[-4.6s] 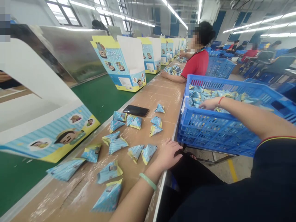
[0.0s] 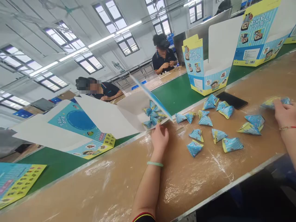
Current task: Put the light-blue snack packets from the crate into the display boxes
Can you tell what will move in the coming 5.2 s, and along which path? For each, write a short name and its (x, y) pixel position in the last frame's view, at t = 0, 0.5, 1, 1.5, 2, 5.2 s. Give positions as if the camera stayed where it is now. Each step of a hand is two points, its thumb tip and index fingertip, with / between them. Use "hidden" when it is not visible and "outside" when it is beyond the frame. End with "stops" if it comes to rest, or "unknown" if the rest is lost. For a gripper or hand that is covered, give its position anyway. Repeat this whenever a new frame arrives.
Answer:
blue and yellow display box: (148, 111) (136, 113) (143, 107) (103, 127) stops
pair of light-blue snack packets: hidden hidden (275, 101) (242, 51) hidden hidden
left hand: (164, 129)/(161, 124) (156, 126)/(151, 121) (159, 101)/(151, 95) (167, 115)/(167, 114) (168, 116)/(169, 115) (169, 116)/(170, 117)

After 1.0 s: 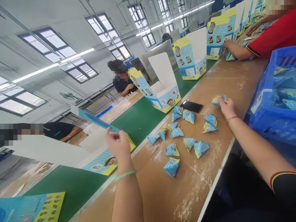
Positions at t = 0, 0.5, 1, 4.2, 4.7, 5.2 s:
blue and yellow display box: (99, 148) (17, 217) stops
pair of light-blue snack packets: (218, 100) (176, 75) hidden hidden hidden hidden
left hand: (122, 131)/(112, 127) (139, 141)/(140, 139) (142, 140)/(143, 139) (143, 140)/(144, 141) (142, 141)/(145, 139) (144, 139)/(146, 137)
right hand: (218, 97)/(219, 105) (174, 79)/(173, 81) (168, 82)/(169, 82) unknown

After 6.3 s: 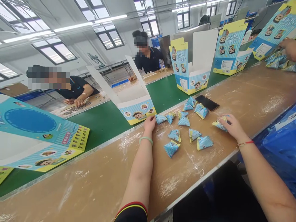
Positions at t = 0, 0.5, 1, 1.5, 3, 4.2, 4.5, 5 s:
pair of light-blue snack packets: (221, 124) (223, 122) (226, 120) (228, 119) hidden hidden hidden hidden
pair of light-blue snack packets: (201, 111) (201, 111) (201, 111) (201, 111) (201, 111) (217, 103) (219, 102) (221, 100)
left hand: (155, 118)/(156, 117) (157, 117)/(158, 117) (156, 115)/(158, 114) (161, 114)/(162, 114) (169, 111)/(170, 111) (170, 109)/(171, 109) (171, 108)/(172, 108) (173, 107)/(173, 107)
right hand: (219, 120)/(217, 120) (221, 118)/(219, 118) (225, 116)/(222, 116) (229, 114)/(225, 114) (197, 53)/(198, 50) (213, 104)/(214, 98) (215, 102)/(216, 100) (218, 98)/(217, 97)

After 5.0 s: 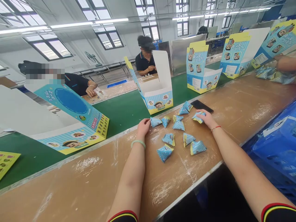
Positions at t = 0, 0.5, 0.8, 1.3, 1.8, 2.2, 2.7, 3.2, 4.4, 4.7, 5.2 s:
pair of light-blue snack packets: (199, 117) (201, 115) (203, 114) (205, 113) (207, 111) (209, 110) (212, 108) (213, 107) (182, 123) (170, 68) hidden
pair of light-blue snack packets: (160, 122) (160, 122) (160, 122) (165, 119) (165, 118) (166, 117) (165, 115) (163, 113) (145, 123) (148, 122) (153, 121)
left hand: (149, 121)/(151, 121) (152, 120)/(153, 119) (154, 119)/(154, 119) (166, 117)/(162, 108) (170, 119)/(171, 116) (171, 118)/(171, 114) (171, 114)/(170, 110) (168, 112)/(167, 109) (142, 128)/(143, 123) (146, 127)/(146, 122) (151, 125)/(151, 120)
right hand: (196, 115)/(196, 113) (199, 113)/(199, 111) (200, 112)/(200, 110) (201, 111)/(201, 109) (203, 110)/(202, 108) (204, 109)/(204, 107) (207, 108)/(206, 106) (207, 108)/(207, 106) (186, 116)/(190, 112) (184, 62)/(190, 53) (188, 96)/(189, 97)

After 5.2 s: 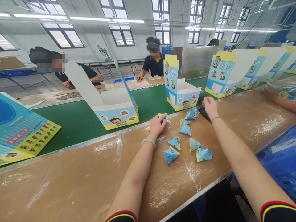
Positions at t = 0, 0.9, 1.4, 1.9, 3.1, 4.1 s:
pair of light-blue snack packets: (185, 127) (186, 125) (199, 125) (204, 119) (209, 116) (187, 127)
pair of light-blue snack packets: (162, 118) (172, 121) (172, 121) (176, 120) (174, 114) (146, 125)
left hand: (165, 120)/(165, 116) (174, 125)/(176, 123) (173, 118)/(171, 112) (178, 123)/(177, 119) (176, 114)/(172, 114) (146, 125)/(145, 123)
right hand: (205, 98)/(204, 100) (185, 129)/(185, 115) (196, 128)/(197, 122) (200, 121)/(203, 117) (205, 117)/(207, 114) (182, 128)/(186, 122)

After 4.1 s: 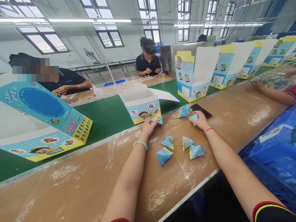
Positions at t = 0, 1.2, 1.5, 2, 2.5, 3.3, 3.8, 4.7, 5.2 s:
pair of light-blue snack packets: (194, 118) (199, 117) (202, 115) (196, 68) hidden hidden hidden hidden hidden
pair of light-blue snack packets: (157, 120) (162, 117) (165, 116) (168, 116) (174, 118) (189, 121) (195, 120) (199, 115) (199, 117)
pair of light-blue snack packets: (166, 150) (166, 150) (166, 150) (166, 150) (166, 150) (166, 150) (166, 150) (193, 137) (173, 121)
left hand: (158, 120)/(155, 119) (164, 117)/(161, 118) (166, 117)/(163, 117) (170, 116)/(166, 116) (177, 118)/(174, 116) (181, 122)/(179, 118) (184, 118)/(185, 116) (196, 144)/(203, 131) (178, 121)/(179, 115)
right hand: (190, 119)/(193, 114) (195, 118)/(198, 114) (199, 115)/(203, 111) (201, 59)/(207, 56) (198, 113)/(198, 112) (194, 123)/(193, 121) (195, 119)/(192, 118) (199, 115)/(196, 111) (198, 120)/(197, 115)

